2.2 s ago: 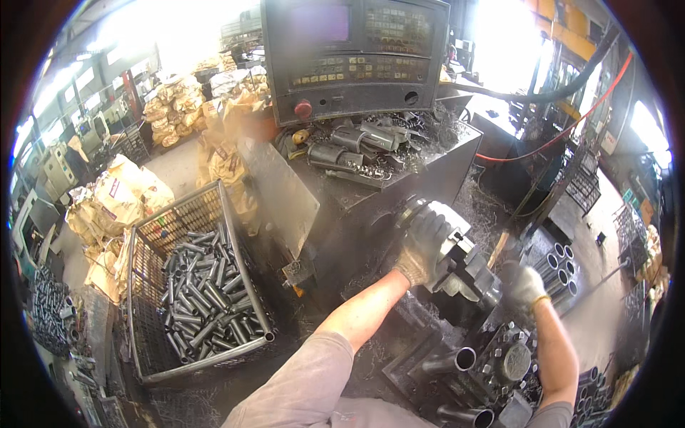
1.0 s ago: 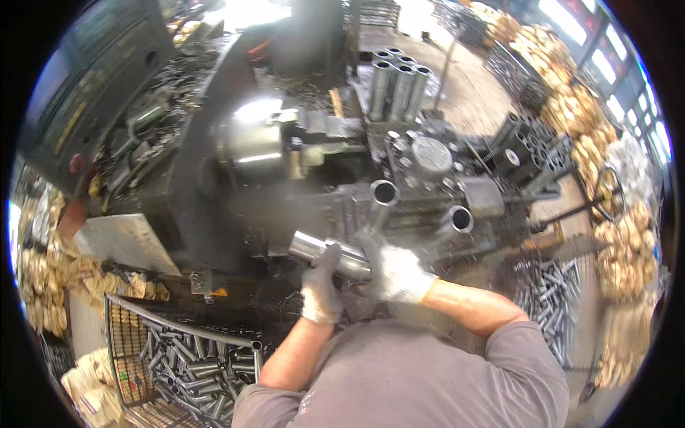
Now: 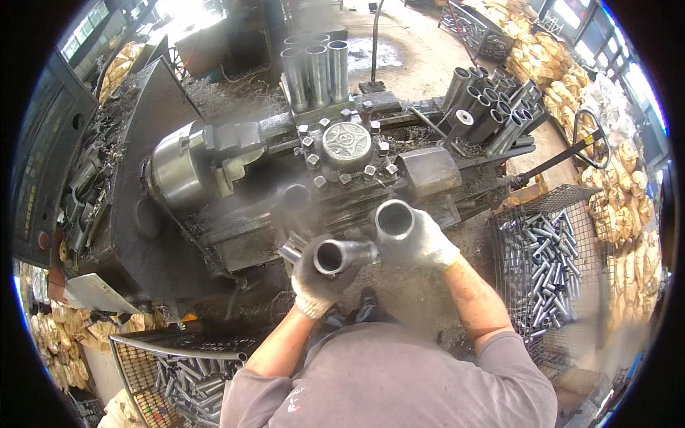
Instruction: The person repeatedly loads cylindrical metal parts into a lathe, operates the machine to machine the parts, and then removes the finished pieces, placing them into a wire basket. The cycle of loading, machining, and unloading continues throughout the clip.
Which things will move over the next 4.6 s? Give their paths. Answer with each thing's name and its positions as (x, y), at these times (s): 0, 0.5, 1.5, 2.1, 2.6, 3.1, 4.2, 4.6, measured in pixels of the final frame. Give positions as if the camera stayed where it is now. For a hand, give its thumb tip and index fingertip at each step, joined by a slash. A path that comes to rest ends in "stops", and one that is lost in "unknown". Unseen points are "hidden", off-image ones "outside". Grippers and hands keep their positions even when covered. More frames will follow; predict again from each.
hollow steel tube: (345, 255) (376, 226) (376, 226) (376, 226) (376, 226) (376, 226) (405, 294) (337, 410)
hollow steel tube: (395, 227) (259, 288) (289, 125) (285, 138) (265, 134) (265, 134) (265, 134) hidden
hollow steel tube: (293, 205) (293, 205) (293, 205) (293, 205) (293, 205) (293, 205) (364, 234) hidden
split steel sleeve half: (292, 255) (250, 292) (287, 133) (280, 145) hidden hidden hidden hidden
split steel sleeve half: (299, 240) (289, 255) (278, 122) (272, 133) hidden hidden hidden hidden
left hand: (353, 265)/(325, 238) (215, 278)/(246, 261) (203, 328)/(207, 325) (182, 336)/(193, 339) (165, 335)/(161, 338) (74, 198)/(59, 195) (363, 253)/(323, 237) outside
right hand: (379, 250)/(376, 220) (308, 273)/(311, 257) (313, 118)/(301, 107) (306, 149)/(306, 137) (309, 110)/(310, 89) (433, 169)/(433, 147) (397, 310)/(396, 294) (351, 407)/(327, 402)

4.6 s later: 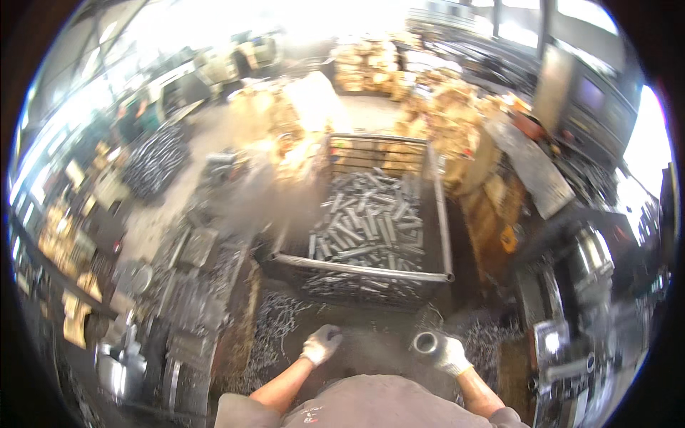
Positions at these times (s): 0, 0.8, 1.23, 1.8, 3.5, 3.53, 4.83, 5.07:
hollow steel tube: (426, 345) (207, 303) (185, 294) (185, 294) (185, 294) (185, 294) (191, 295) (187, 344)
hollow steel tube: hidden (128, 311) (128, 311) (128, 311) (184, 360) (192, 360) hidden hidden
split steel sleeve half: hidden hidden hidden hidden (192, 359) (199, 360) (194, 373) (221, 370)
left hand: (343, 337)/(339, 330) outside outside (200, 423)/(197, 426) (175, 351)/(180, 348) (183, 353)/(187, 350) (176, 376)/(188, 357) (197, 363)/(212, 353)
right hand: (417, 357)/(425, 337) (211, 312)/(205, 301) (136, 290)/(129, 295) (128, 237)/(127, 238) (203, 358)/(179, 336) (214, 361)/(195, 342) (213, 307)/(207, 283) (212, 344)/(187, 342)

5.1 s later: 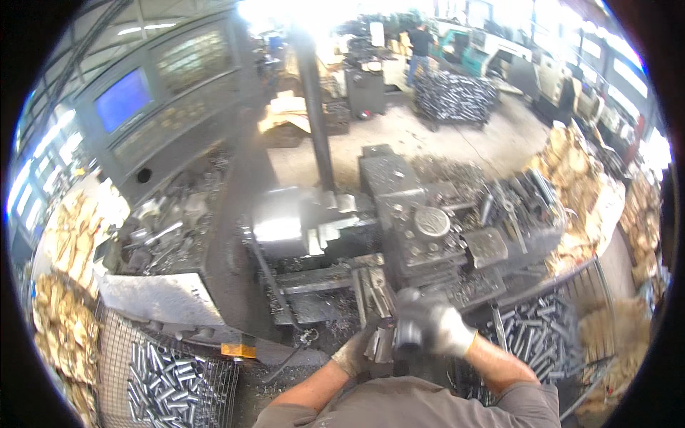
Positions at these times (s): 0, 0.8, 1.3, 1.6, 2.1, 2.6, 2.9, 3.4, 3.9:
hollow steel tube: (409, 326) (365, 276) (371, 205) (356, 209) (359, 205) (360, 210) (360, 210) (360, 210) hidden
split steel sleeve half: (380, 345) (356, 275) (366, 211) hidden hidden hidden hidden hidden hidden
split steel sleeve half: (377, 293) (369, 268) (365, 202) hidden hidden hidden hidden hidden hidden
left hand: (372, 318)/(391, 325) (334, 274)/(342, 246) (315, 336)/(315, 334) (255, 367)/(262, 364) (231, 363)/(238, 361) (238, 287)/(220, 272) (227, 156)/(207, 127) (344, 370)/(336, 369) outside
right hand: (411, 333)/(399, 310) (358, 299)/(366, 270) (395, 206)/(390, 196) (366, 228)/(363, 214) (369, 221)/(356, 199) (426, 282)/(422, 270) (424, 326)/(421, 314) (387, 357)/(379, 347) outside

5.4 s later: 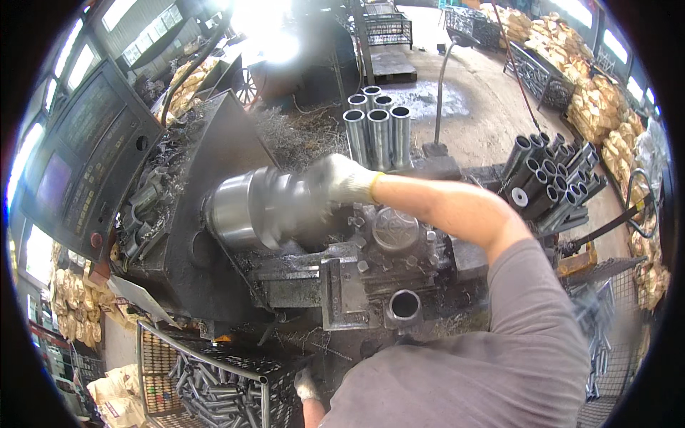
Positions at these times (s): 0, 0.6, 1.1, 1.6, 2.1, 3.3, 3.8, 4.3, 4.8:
hollow steel tube: (330, 193) (328, 192) (353, 180) (323, 319) (385, 340) (411, 312) stops
hollow steel tube: (402, 310) (402, 310) (402, 310) (402, 310) (402, 310) (294, 316) (338, 179) (329, 195) (326, 189)
split steel sleeve half: hidden hidden (349, 185) (326, 327) (326, 338) (292, 313) (337, 186) hidden hidden
split steel sleeve half: hidden hidden (348, 176) (339, 320) (353, 313) (325, 294) (335, 175) hidden hidden
left hand: (307, 365)/(310, 363) (298, 335)/(293, 330) (274, 218)/(237, 197) (322, 310)/(327, 302) (304, 312)/(328, 311) (263, 295)/(298, 282) (262, 202)/(266, 167) (270, 296)/(265, 288) (212, 340)/(220, 345)
right hand: (324, 189)/(311, 177) (346, 212)/(345, 201) (387, 180)/(384, 169) (340, 350)/(353, 321) (388, 362)/(385, 333) (323, 319)/(342, 300) (368, 195)/(358, 164) (346, 213)/(343, 195) (332, 208)/(340, 203)

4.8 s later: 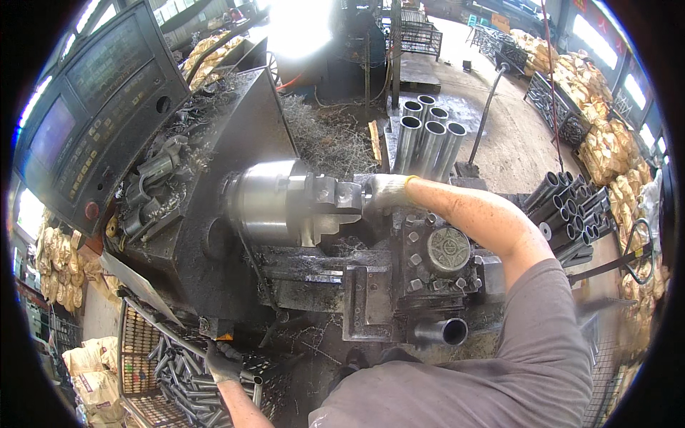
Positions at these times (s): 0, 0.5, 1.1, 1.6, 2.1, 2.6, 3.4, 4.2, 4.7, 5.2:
hollow steel tube: (442, 332) (442, 332) (442, 332) (442, 332) (442, 332) (437, 326) outside hidden hidden hidden
left hand: (208, 338)/(217, 345) (210, 334)/(221, 336) (124, 190)/(108, 164) (144, 190)/(125, 166) (161, 221)/(145, 207) (322, 416)/(323, 416) outside outside outside outside
right hand: (364, 216)/(372, 212) (378, 205)/(382, 183) (503, 317)/(507, 304) (483, 338)/(485, 325) (471, 350)/(476, 335) (428, 337)/(437, 308) outside outside unknown

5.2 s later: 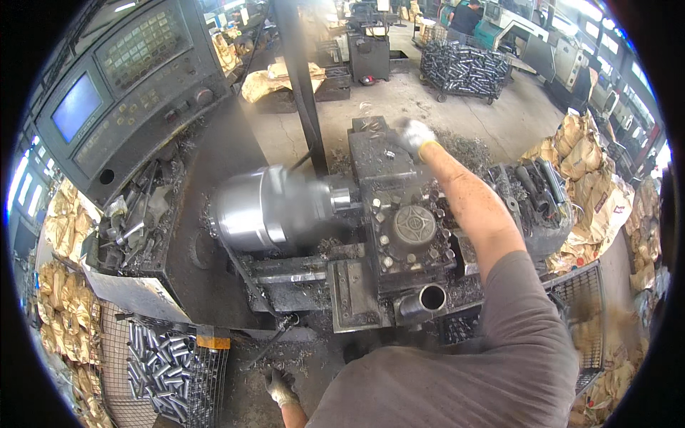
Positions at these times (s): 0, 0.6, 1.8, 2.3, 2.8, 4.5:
hollow steel tube: (342, 198) (342, 198) (375, 224) (367, 323) (351, 320) hidden
hollow steel tube: (421, 303) (421, 303) (421, 303) (421, 303) (421, 303) (318, 284)
split steel sleeve half: hidden hidden (371, 230) (361, 321) (352, 326) (310, 276)
split steel sleeve half: hidden hidden (389, 221) (377, 318) (362, 321) (324, 271)
left hand: (274, 369)/(272, 369) (289, 355)/(291, 356) (280, 230)/(290, 201) (296, 157)/(280, 139) (348, 299)/(351, 294) (275, 283)/(293, 251)
right hand: (376, 145)/(376, 146) (355, 200)/(346, 192) (371, 280)/(378, 231) (352, 348)/(366, 319) (354, 351)/(358, 331) (309, 304)/(322, 273)

